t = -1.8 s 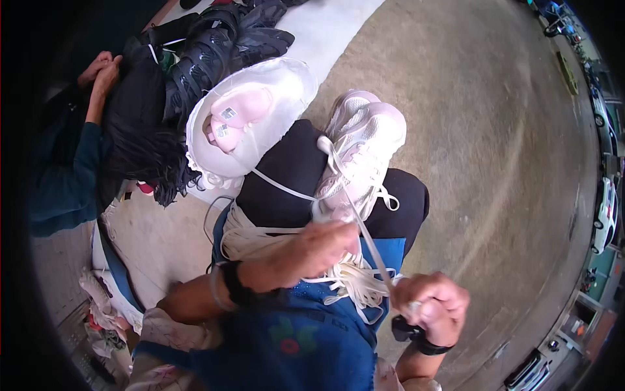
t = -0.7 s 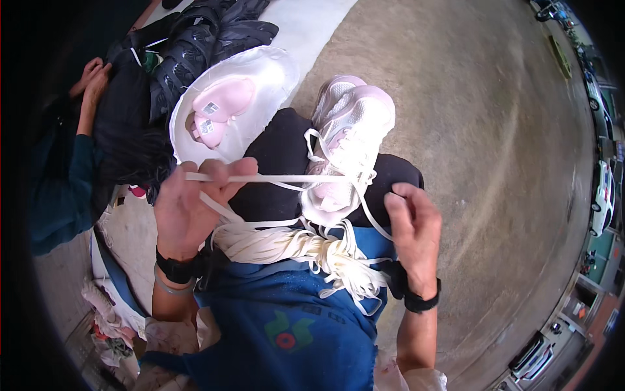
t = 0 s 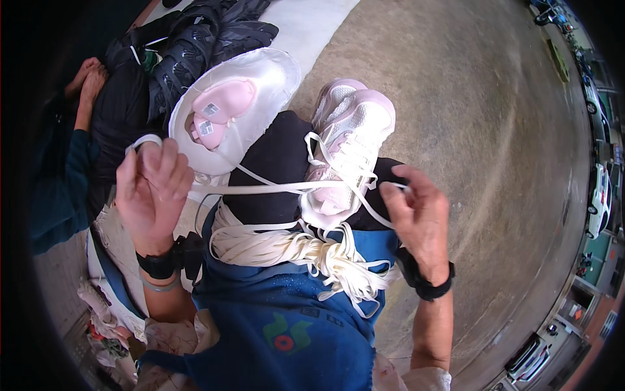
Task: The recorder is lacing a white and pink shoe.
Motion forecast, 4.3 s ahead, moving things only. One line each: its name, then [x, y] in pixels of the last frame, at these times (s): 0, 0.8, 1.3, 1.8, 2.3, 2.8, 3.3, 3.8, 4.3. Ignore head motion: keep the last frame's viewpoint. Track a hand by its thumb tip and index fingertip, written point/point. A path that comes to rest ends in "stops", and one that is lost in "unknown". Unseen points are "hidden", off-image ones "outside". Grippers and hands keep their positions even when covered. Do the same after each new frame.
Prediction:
left hand: [130, 145]/[149, 174] [304, 201]/[301, 185] [304, 196]/[298, 190] [305, 196]/[298, 190] [291, 179]/[285, 178] [283, 172]/[281, 164] [305, 182]/[305, 171] [298, 163]/[295, 161] [296, 164]/[294, 161]
right hand: [392, 186]/[397, 179] [372, 182]/[374, 181] [372, 187]/[374, 179] [368, 183]/[370, 180] [394, 188]/[393, 184] [408, 191]/[403, 177] [363, 209]/[368, 198] [386, 216]/[385, 206] [383, 234]/[375, 215]

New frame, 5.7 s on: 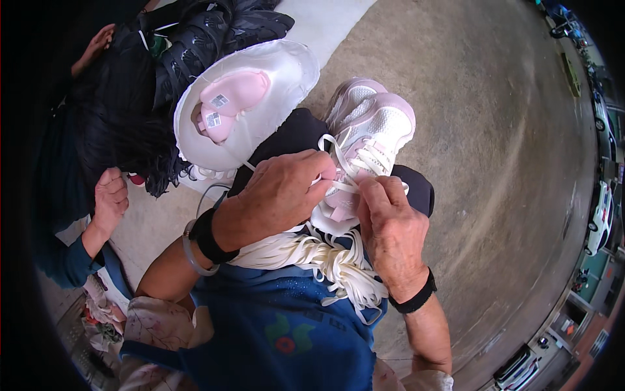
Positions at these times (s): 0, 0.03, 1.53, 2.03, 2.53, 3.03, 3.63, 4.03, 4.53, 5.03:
left hand: [324, 182]/[324, 173] [324, 182]/[323, 173] [316, 178]/[315, 169] [311, 197]/[302, 188] [305, 207]/[299, 203] [293, 190]/[290, 186] [286, 181]/[284, 178] [289, 182]/[282, 183] [286, 177]/[277, 177] [288, 170]/[281, 167]
right hand: [363, 200]/[362, 186] [365, 199]/[363, 184] [380, 210]/[382, 198] [365, 224]/[372, 218] [346, 247]/[347, 243] [333, 255]/[334, 246] [346, 253]/[346, 242] [362, 249]/[357, 241] [409, 238]/[399, 246] [417, 230]/[412, 237]

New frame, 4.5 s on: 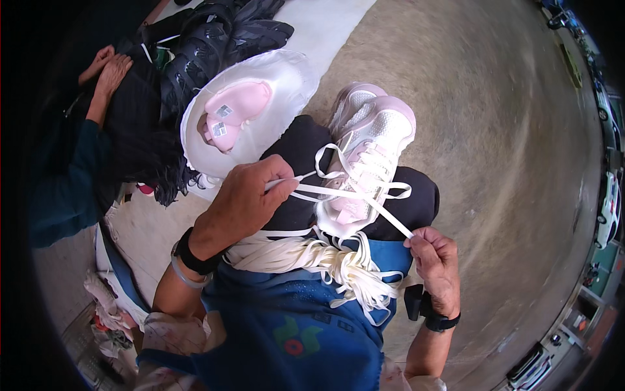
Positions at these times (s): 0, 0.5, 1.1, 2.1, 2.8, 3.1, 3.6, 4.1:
left hand: [292, 183]/[284, 183] [295, 176]/[287, 173] [309, 210]/[303, 209] [315, 182]/[314, 179] [322, 178]/[318, 178] [324, 177]/[318, 176] [323, 178]/[318, 177] [326, 178]/[323, 176]
right hand: [415, 239]/[405, 247] [424, 231]/[419, 238] [391, 248]/[385, 247] [387, 232]/[385, 223] [398, 223]/[393, 209] [392, 221]/[391, 212] [400, 215]/[400, 210] [391, 214]/[393, 211]

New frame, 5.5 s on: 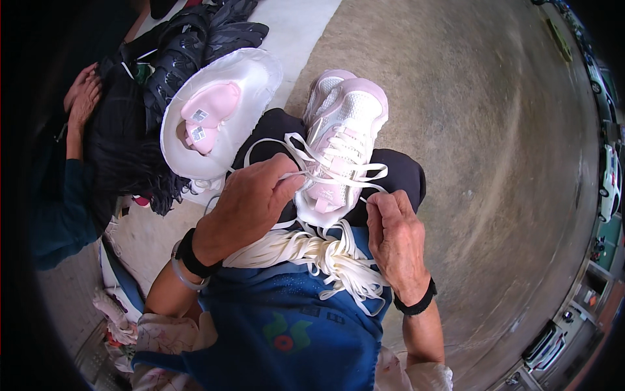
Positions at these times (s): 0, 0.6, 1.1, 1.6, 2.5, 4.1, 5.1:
left hand: [295, 181]/[288, 176] [294, 183]/[290, 182] [300, 183]/[294, 181] [294, 180]/[299, 179] [294, 172]/[298, 166] [301, 165]/[296, 164] [308, 185]/[308, 168]
right hand: [372, 209]/[376, 203] [376, 203]/[378, 199] [381, 200]/[385, 199] [389, 207]/[388, 198] [374, 195]/[373, 195] [366, 194]/[368, 194] [347, 205]/[365, 197]

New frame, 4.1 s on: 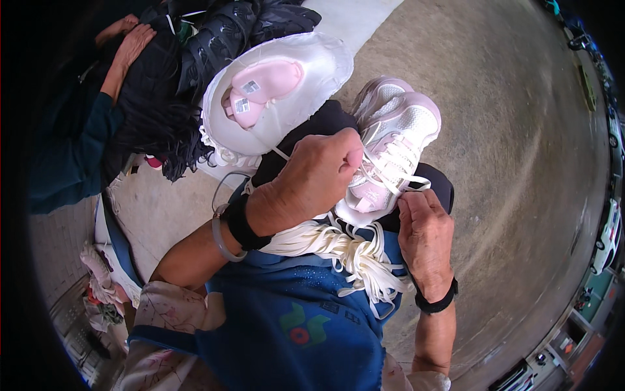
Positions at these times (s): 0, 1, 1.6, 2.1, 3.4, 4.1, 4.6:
white shoelace: [381, 176] [381, 176] [385, 173] [388, 178] [373, 176] [369, 182] [369, 187]
left hand: [352, 162]/[349, 159] [353, 182]/[358, 166] [350, 185]/[364, 176] [355, 188]/[367, 181] [353, 203]/[370, 208] [331, 187]/[328, 195] [295, 162]/[292, 168]
right hand: [405, 202]/[407, 203] [383, 209]/[403, 205] [388, 210]/[393, 193] [366, 213]/[370, 206] [349, 230]/[349, 213] [388, 225]/[384, 225] [396, 230]/[392, 228]

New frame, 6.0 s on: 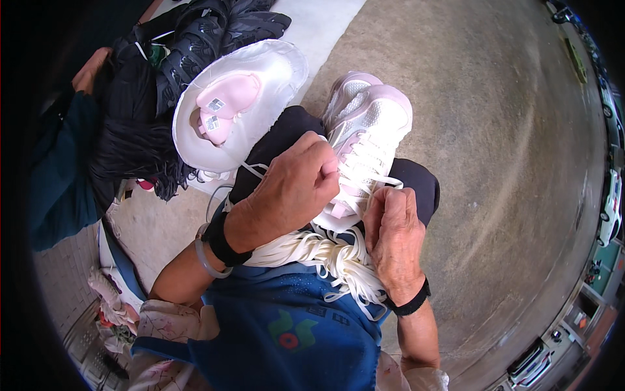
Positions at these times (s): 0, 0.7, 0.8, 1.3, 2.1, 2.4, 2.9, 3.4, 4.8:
white shoelace: [352, 189] [352, 187] [351, 187] [351, 185] [346, 187] [343, 186] [339, 184] [338, 177] [377, 163]
left hand: [331, 172]/[329, 168] [333, 180]/[328, 175] [329, 179]/[327, 175] [325, 180]/[323, 172] [304, 197]/[303, 192] [316, 231]/[314, 232] [323, 201]/[331, 209] [324, 214]/[326, 213] [375, 175]/[364, 176]
right hand: [371, 207]/[380, 199] [366, 211]/[379, 203] [364, 214]/[374, 208] [361, 209]/[368, 197] [389, 218]/[393, 215] [391, 222]/[395, 216] [365, 242]/[368, 233] [368, 226]/[388, 206] [377, 159]/[363, 159]

